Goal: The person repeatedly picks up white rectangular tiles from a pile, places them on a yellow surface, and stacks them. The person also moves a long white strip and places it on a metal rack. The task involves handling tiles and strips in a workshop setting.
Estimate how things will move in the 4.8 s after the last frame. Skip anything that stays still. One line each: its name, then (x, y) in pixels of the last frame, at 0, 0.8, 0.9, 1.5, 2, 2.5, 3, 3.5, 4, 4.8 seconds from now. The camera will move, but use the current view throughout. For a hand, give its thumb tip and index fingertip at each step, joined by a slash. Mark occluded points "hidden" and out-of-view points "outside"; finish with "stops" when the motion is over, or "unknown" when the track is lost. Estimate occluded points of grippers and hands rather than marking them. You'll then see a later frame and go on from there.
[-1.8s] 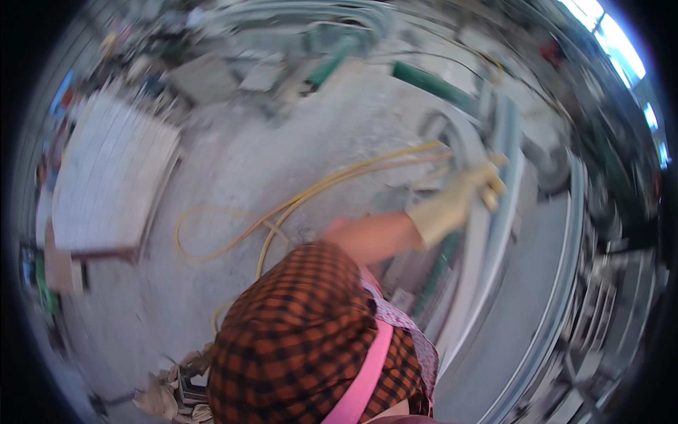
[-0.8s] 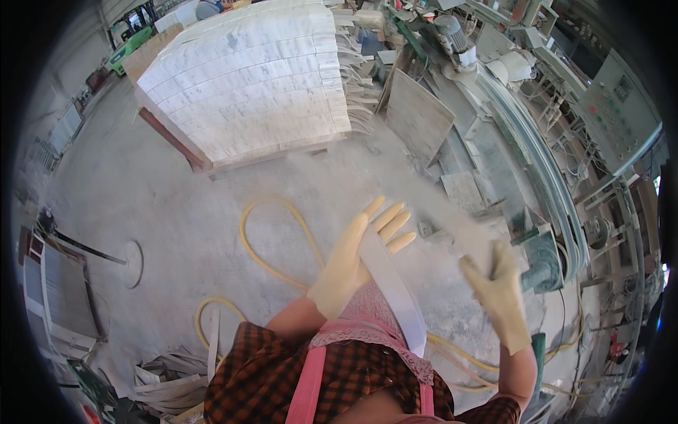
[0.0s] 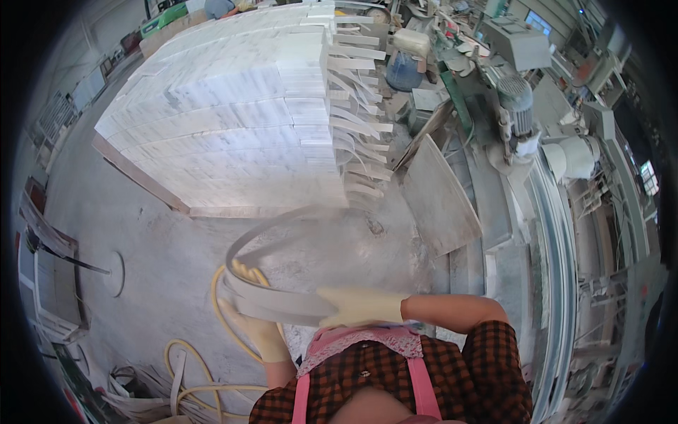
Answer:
long white strip: (265, 305) (70, 126) (95, 95) (200, 51) (205, 32) (246, 4) hidden hidden hidden hidden
long white strip: (270, 295) (80, 124) (103, 94) (204, 52) (208, 33) (248, 7) hidden hidden hidden hidden
left hand: (226, 296)/(227, 272) outside/(127, 8) (148, 0)/(150, 12) (214, 52)/(196, 59) (209, 79)/(192, 82) (302, 54)/(289, 56) outside (381, 8)/(383, 5) (378, 13)/(377, 13) (377, 5)/(376, 7)
right hand: (325, 324)/(327, 308) (354, 98)/(331, 94) (355, 83)/(335, 81) (355, 12)/(343, 10) (384, 7)/(374, 10) (403, 13)/(397, 16) (419, 26)/(414, 30) (446, 32)/(444, 36) (405, 14)/(404, 20) (380, 11)/(379, 6)

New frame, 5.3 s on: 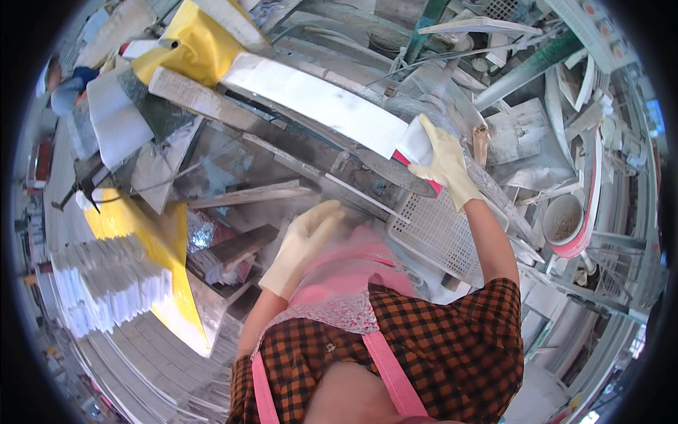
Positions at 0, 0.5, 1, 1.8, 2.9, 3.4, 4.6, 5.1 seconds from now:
white rectangular tile: (416, 142) (394, 144) (405, 130) (184, 330) hidden hidden hidden hidden
white rectangular tile: hidden hidden hidden hidden (332, 105) (308, 89) hidden hidden
left hand: (331, 223)/(334, 206) (306, 226)/(306, 210) (264, 271)/(264, 249) (190, 325)/(191, 326) (190, 322)/(187, 322) (186, 310)/(186, 319) (185, 321)/(173, 327) (187, 332)/(177, 338)
right hand: (409, 168)/(417, 115) (392, 143)/(381, 93) (394, 125)/(394, 84) (217, 288)/(191, 276) (345, 120)/(331, 106) (316, 102)/(313, 84) (275, 121)/(276, 109) (254, 97)/(251, 73)

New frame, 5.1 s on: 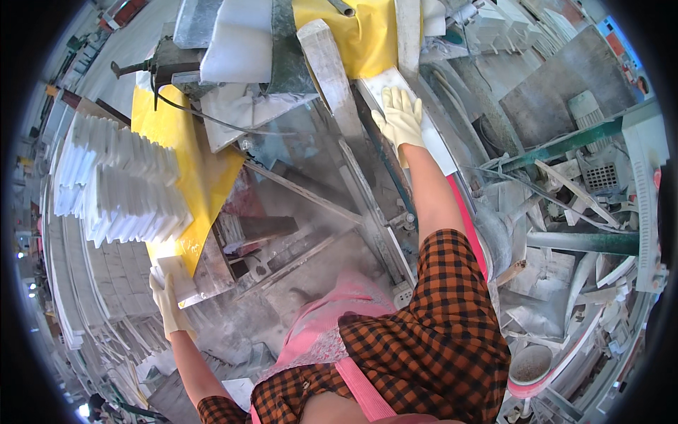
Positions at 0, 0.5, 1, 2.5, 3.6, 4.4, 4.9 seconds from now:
small stack of white tiles: (175, 276) (173, 267) (172, 265) (171, 270) (178, 261) (170, 260) (173, 268)
white rectangular tile: (408, 117) (425, 154) (442, 193) (175, 273) hidden hidden hidden
white rectangular tile: hidden hidden hidden (400, 167) (383, 164) (158, 276) hidden
left hand: (166, 274)/(151, 269) (165, 266)/(151, 261) (164, 262)/(151, 256) (183, 273)/(164, 258) (184, 257)/(161, 260) (192, 263)/(168, 266) (189, 281)/(147, 270)
right hand: (375, 115)/(387, 91) (412, 174)/(420, 144) (446, 222)/(451, 194) (172, 280)/(178, 251) (399, 141)/(394, 145) (189, 284)/(184, 260) (173, 236)/(171, 236)

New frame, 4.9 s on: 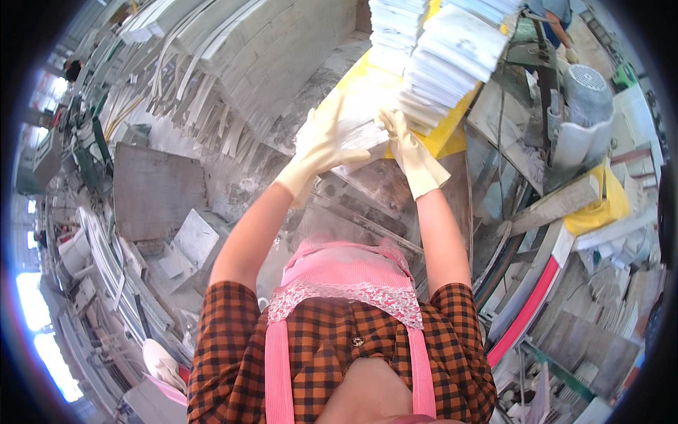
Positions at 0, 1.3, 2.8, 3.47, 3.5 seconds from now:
small stack of white tiles: (358, 127) (354, 133) (320, 30) outside outside
left hand: (361, 155)/(338, 94) (366, 163)/(323, 129) (216, 23)/(222, 10) outside outside
right hand: (400, 119)/(381, 108) (365, 149)/(359, 94) (318, 45)/(336, 2) outside outside

